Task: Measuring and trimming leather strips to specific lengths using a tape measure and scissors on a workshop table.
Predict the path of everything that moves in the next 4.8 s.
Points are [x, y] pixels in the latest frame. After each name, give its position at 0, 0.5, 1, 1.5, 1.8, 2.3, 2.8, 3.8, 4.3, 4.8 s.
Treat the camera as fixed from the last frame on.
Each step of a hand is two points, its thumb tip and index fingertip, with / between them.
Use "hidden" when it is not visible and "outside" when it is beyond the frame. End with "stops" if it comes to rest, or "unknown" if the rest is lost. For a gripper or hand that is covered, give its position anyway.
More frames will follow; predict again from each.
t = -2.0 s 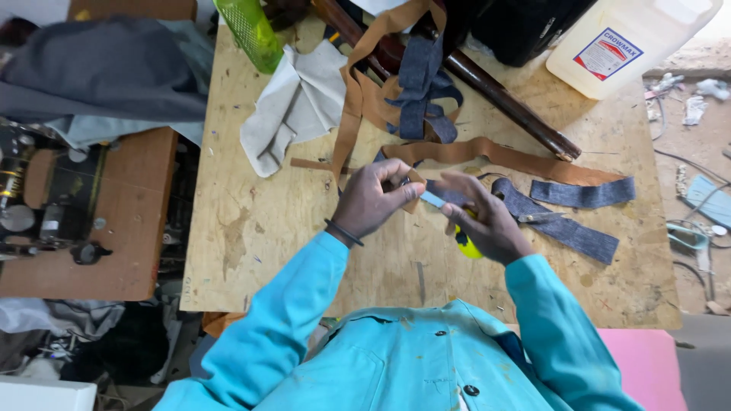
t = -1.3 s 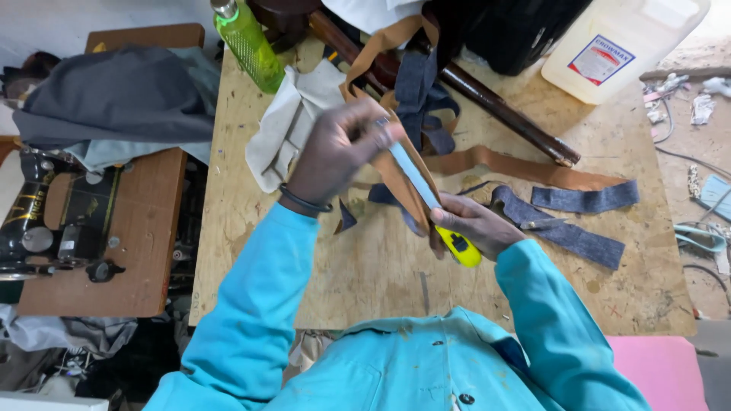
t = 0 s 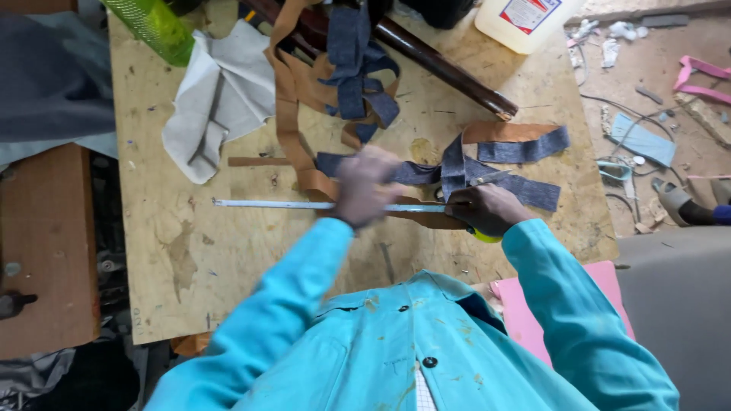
yellow tape measure: [485, 234] [468, 232] [515, 218] [543, 220] [543, 218] [512, 228] [471, 227] [560, 243] [588, 256] [617, 255]
brown leather strip with blue backing: [417, 215] [421, 218] [421, 200] [412, 195] [413, 195] [468, 214] [427, 215] [442, 214] [445, 206] [455, 195]
left hand: [402, 185]/[393, 165] [426, 203]/[430, 202] [361, 179]/[365, 177] [321, 169]/[322, 170] [309, 166]/[310, 166] [466, 203]/[469, 187] [434, 198]/[437, 197] [372, 181]/[376, 179] [338, 153]/[342, 153] [338, 134]/[341, 133]
right hand: [452, 208]/[450, 208] [432, 205]/[437, 210] [475, 198]/[475, 203] [498, 201]/[520, 210] [500, 199]/[517, 211] [469, 204]/[470, 206] [436, 205]/[441, 206] [517, 224]/[526, 228] [544, 240]/[553, 242] [571, 238]/[577, 242]

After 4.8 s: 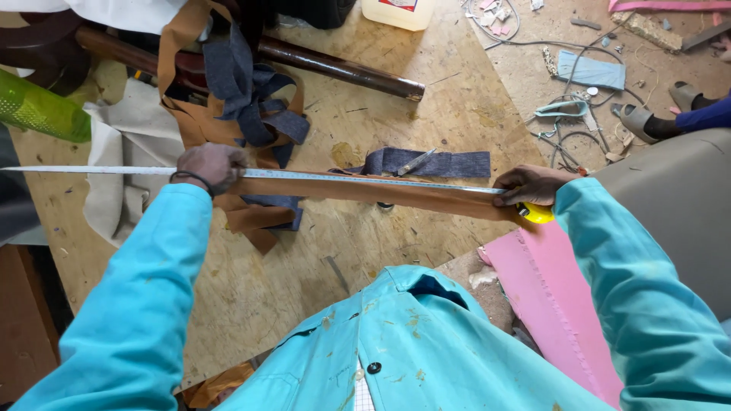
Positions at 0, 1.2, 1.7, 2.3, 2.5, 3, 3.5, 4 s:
yellow tape measure: [535, 212] [564, 210] [568, 210] [423, 228] [413, 243] [435, 269] [437, 267] hidden
brown leather strip with blue backing: [371, 194] [369, 181] [363, 181] [343, 186] [329, 186] [246, 98] [246, 126] [250, 133]
brown leather strip with blue backing: [388, 162] [388, 162] [388, 162] [388, 162] [388, 162] [388, 162] [388, 162] [371, 181]
left hand: [241, 167]/[248, 165] [211, 149]/[212, 151] [207, 151]/[210, 151] [327, 207]/[319, 197] [313, 210]/[305, 204] [257, 100]/[258, 101] [249, 85]/[203, 45] [270, 209]/[250, 182]
right hand: [493, 205]/[501, 208] [525, 203]/[529, 204] [527, 202]/[532, 202] [383, 214]/[390, 218] [376, 226]/[384, 232] [402, 247]/[409, 258] [404, 245]/[414, 256] [400, 256]/[403, 258]

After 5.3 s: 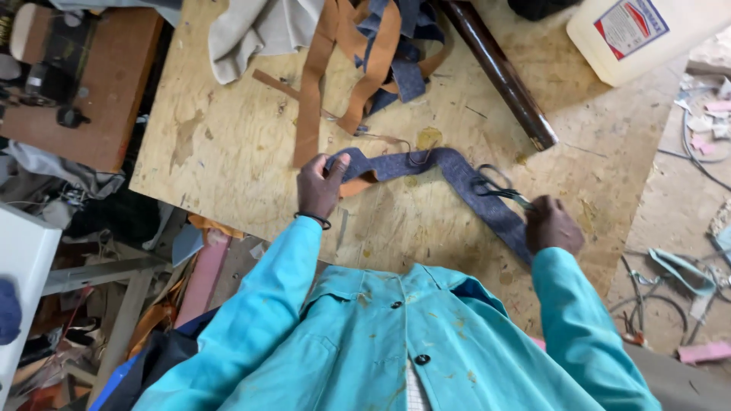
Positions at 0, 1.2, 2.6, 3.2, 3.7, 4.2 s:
yellow tape measure: hidden [643, 265] [401, 242] [389, 235] [388, 235] [379, 234]
brown leather strip with blue backing: [434, 160] [422, 179] [429, 180] [427, 180] [426, 181] [421, 182]
left hand: [345, 155]/[339, 171] [205, 56]/[207, 59] [359, 163]/[362, 156] [364, 169]/[366, 159] [358, 169]/[357, 157] [342, 160]/[342, 157]
right hand: [528, 215]/[533, 209] [687, 231]/[671, 221] [389, 199]/[401, 180] [379, 196]/[382, 198] [381, 196]/[384, 199] [369, 198]/[380, 181]

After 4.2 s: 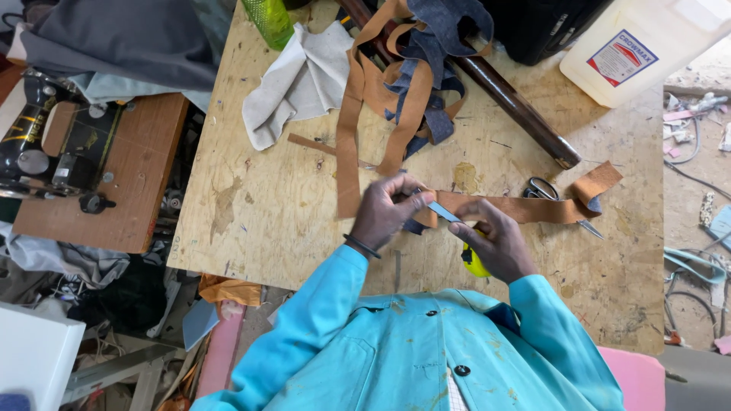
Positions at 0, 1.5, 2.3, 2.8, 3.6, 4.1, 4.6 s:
yellow tape measure: [474, 261] [604, 255] [505, 262] [509, 265] [588, 266] [593, 275] [598, 278]
brown leather strip with blue backing: [497, 208] [426, 192] [467, 243] [452, 239] [441, 217] stops
left hand: [434, 196]/[430, 194] [296, 134]/[295, 137] [476, 228]/[479, 218] [434, 208]/[438, 211] [350, 164]/[354, 163] [342, 162]/[347, 161] [334, 169]/[337, 166]
right hand: [450, 230]/[454, 214] [559, 223]/[562, 235] [470, 227]/[467, 225] [467, 234]/[473, 237] [545, 235]/[549, 243] [548, 245]/[548, 246] [557, 243]/[553, 247]

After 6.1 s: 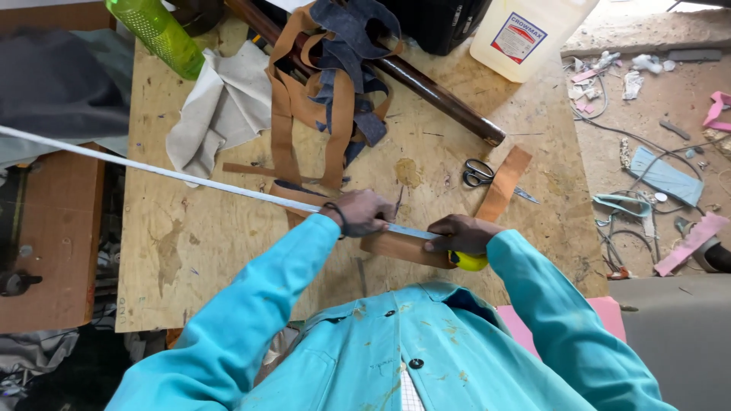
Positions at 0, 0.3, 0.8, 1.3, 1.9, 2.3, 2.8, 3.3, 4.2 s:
yellow tape measure: [467, 259] [509, 253] [506, 256] [509, 252] [509, 260] [511, 259] [503, 256] [498, 256] [487, 253]
brown leather strip with blue backing: [405, 249] [385, 238] [383, 234] [377, 228] [381, 235] [381, 234] [437, 237] [442, 234] [420, 227]
left hand: [389, 228]/[390, 224] [327, 221]/[329, 216] [318, 212]/[319, 212] [308, 206]/[308, 204] [309, 211]/[311, 208] [309, 210]/[310, 207] [452, 230]/[461, 213] [451, 226]/[452, 225] [408, 206]/[411, 205]
right hand: [427, 245]/[430, 248] [466, 238]/[474, 250] [470, 237]/[476, 242] [471, 234]/[477, 239] [471, 238]/[481, 250] [472, 238]/[484, 250] [466, 230]/[467, 233] [463, 224]/[465, 230] [449, 239]/[450, 235]

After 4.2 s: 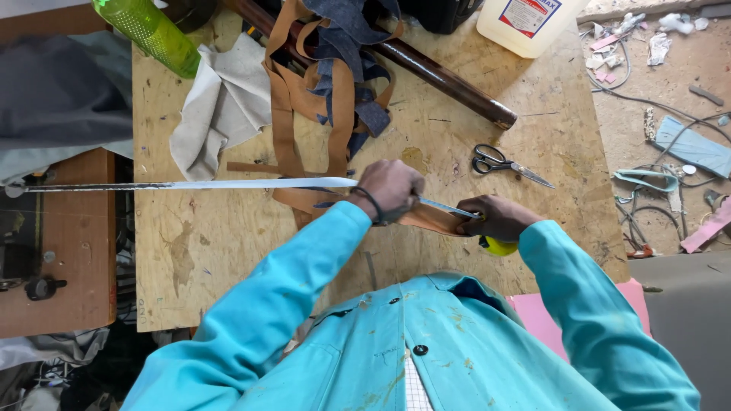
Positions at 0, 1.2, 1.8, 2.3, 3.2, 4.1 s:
yellow tape measure: [499, 244] [431, 223] [526, 235] [536, 238] [480, 247] [517, 275]
brown leather strip with blue backing: [428, 219] [384, 205] [417, 204] [417, 206] [398, 222] [363, 210]
left hand: [415, 199]/[418, 198] [386, 185]/[385, 187] [350, 170]/[348, 168] [349, 172]/[348, 172] [405, 209]/[406, 205] [382, 221]/[380, 226]
right hand: [459, 231]/[460, 226] [399, 208]/[385, 187] [484, 219]/[489, 220] [495, 222]/[504, 229] [446, 219]/[450, 223] [474, 248]/[492, 258]

